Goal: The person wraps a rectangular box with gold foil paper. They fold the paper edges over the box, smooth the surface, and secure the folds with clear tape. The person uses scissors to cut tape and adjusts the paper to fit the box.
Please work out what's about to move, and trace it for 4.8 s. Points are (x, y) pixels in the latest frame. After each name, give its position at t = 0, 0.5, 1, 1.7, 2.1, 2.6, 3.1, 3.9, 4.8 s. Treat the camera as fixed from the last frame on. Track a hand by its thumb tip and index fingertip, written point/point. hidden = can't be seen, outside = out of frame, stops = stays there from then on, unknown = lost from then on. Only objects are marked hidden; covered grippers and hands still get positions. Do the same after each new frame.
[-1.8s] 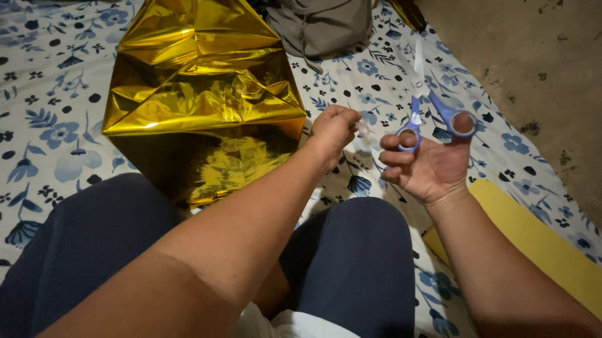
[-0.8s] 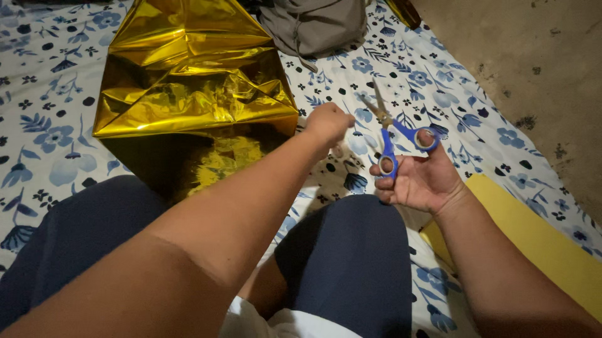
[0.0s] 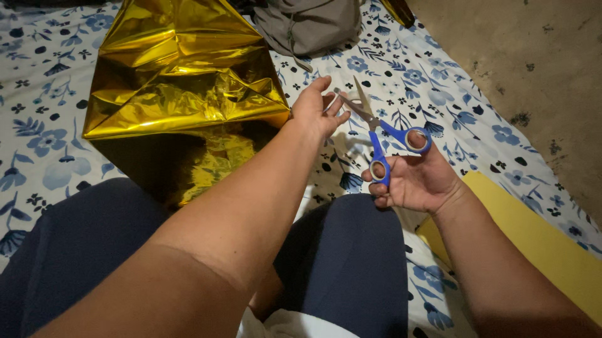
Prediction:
blue-handled scissors: (376, 127) (372, 119) (359, 116) (351, 117) (349, 123) (354, 128) (359, 135) (349, 131) (348, 149)
roll of clear tape: (353, 101) (363, 95) (359, 96) (356, 98) (340, 104) hidden hidden hidden hidden
left hand: (327, 79)/(328, 83) (328, 74)/(326, 78) (327, 77)/(326, 82) (328, 89)/(327, 92) (324, 94)/(327, 94) (330, 101)/(327, 102) (328, 108)/(329, 112) (324, 113)/(325, 122) (321, 124)/(322, 129)
right hand: (417, 133)/(371, 161) (408, 126)/(362, 157) (388, 126)/(360, 158) (380, 119)/(349, 149) (378, 123)/(356, 159) (382, 125)/(366, 162) (386, 132)/(374, 171) (373, 129)/(363, 166) (367, 150)/(367, 174)

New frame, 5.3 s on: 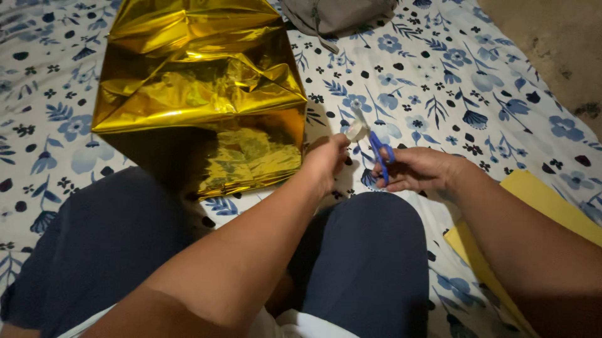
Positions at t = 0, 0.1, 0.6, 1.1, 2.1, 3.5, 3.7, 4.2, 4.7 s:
blue-handled scissors: (374, 143) (378, 141) (378, 145) (382, 145) stops
strip of clear tape: hidden hidden hidden hidden hidden (297, 56) (264, 58) (225, 51) (236, 21)
left hand: (349, 136)/(347, 146) (346, 140)/(348, 143) (345, 141)/(346, 144) (348, 138)/(350, 142) (351, 137)/(350, 140) (258, 3)/(280, 27) outside/(258, 25) outside/(202, 15) (181, 13)/(223, 39)
right hand: (382, 149)/(378, 170) (380, 149)/(380, 167) (376, 153)/(387, 168) (403, 152)/(396, 163) (419, 130)/(416, 152) (347, 15)/(323, 38) (313, 12)/(279, 52) (251, 29)/(237, 35) (254, 31)/outside

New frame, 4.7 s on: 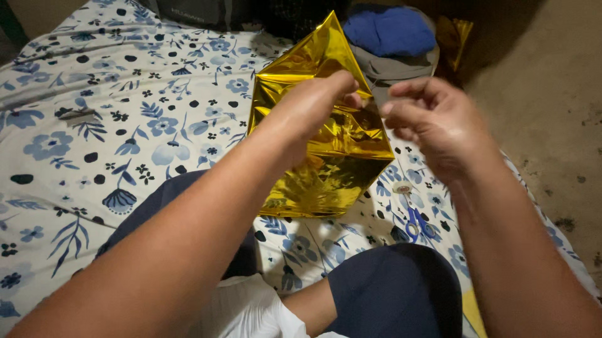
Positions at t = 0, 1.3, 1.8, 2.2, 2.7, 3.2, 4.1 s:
gold foil wrapping paper on box: (325, 141) (317, 134) stops
left hand: (349, 86)/(355, 106) (313, 53)/(308, 49) (316, 50)/(312, 44) (315, 47)/(308, 40) (317, 65)/(310, 52) (311, 60)/(309, 47) (296, 76)/(296, 58)
right hand: (384, 109)/(391, 89) (342, 61)/(349, 56) (331, 23)/(326, 27) (330, 18)/(329, 20) (341, 62)/(345, 56) (340, 57)/(341, 50) (336, 89)/(341, 85)

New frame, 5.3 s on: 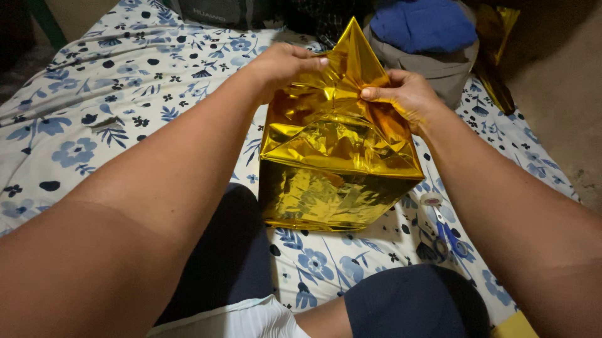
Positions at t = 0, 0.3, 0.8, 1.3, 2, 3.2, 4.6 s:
left hand: (328, 64)/(322, 64) (328, 59)/(321, 62) (327, 59)/(323, 67) (324, 64)/(320, 60) (343, 116)/(336, 101) (351, 127)/(343, 100) (353, 129)/(344, 96)
right hand: (365, 92)/(369, 86) (367, 79)/(369, 75) (356, 37)/(355, 37) (355, 53)/(356, 46) (358, 93)/(358, 79) (345, 19)/(344, 26) (365, 82)/(371, 81)

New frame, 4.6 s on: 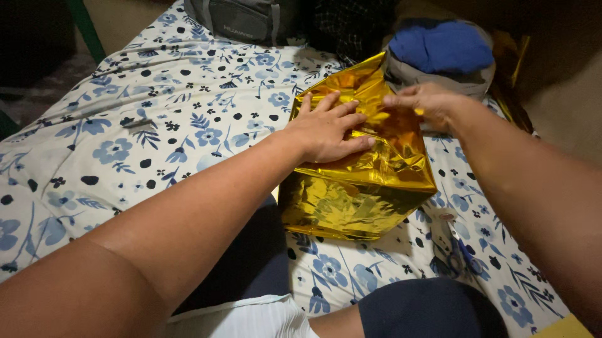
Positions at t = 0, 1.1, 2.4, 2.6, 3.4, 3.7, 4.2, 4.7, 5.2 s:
left hand: (373, 144)/(364, 113) (365, 129)/(355, 119) (322, 101)/(326, 91) (322, 102)/(332, 95) (349, 123)/(361, 109) (345, 128)/(369, 112) (344, 126)/(361, 114) (348, 128)/(368, 115) (356, 129)/(371, 118)
right hand: (384, 100)/(389, 100) (388, 115)/(392, 116) (402, 122)/(401, 108) (402, 121)/(402, 107) (401, 123)/(397, 110) (403, 123)/(393, 111) (394, 124)/(397, 112) (393, 126)/(396, 116) (390, 127)/(393, 119)

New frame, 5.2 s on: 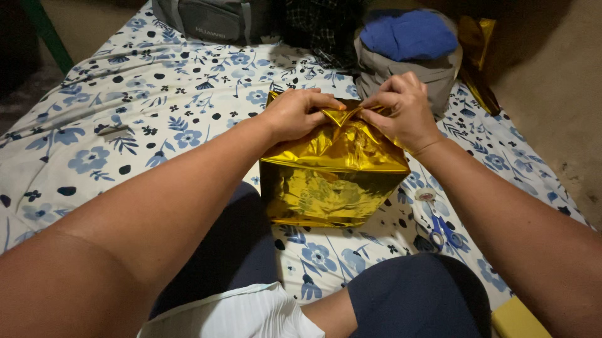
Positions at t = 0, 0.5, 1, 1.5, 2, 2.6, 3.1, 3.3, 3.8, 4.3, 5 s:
left hand: (331, 119)/(344, 108) (337, 124)/(344, 109) (328, 126)/(342, 102) (325, 114)/(337, 102) (324, 114)/(334, 99) (324, 112)/(336, 99) (328, 114)/(340, 103) (330, 116)/(340, 105) (319, 90)/(326, 84) (306, 83)/(297, 84) (334, 112)/(330, 95)
right hand: (364, 116)/(366, 108) (360, 114)/(364, 108) (362, 115)/(368, 110) (361, 117)/(367, 112) (364, 110)/(372, 104) (416, 78)/(409, 105) (366, 99)/(363, 110) (369, 96)/(366, 112) (362, 112)/(370, 116) (365, 111)/(373, 114) (362, 111)/(366, 118)

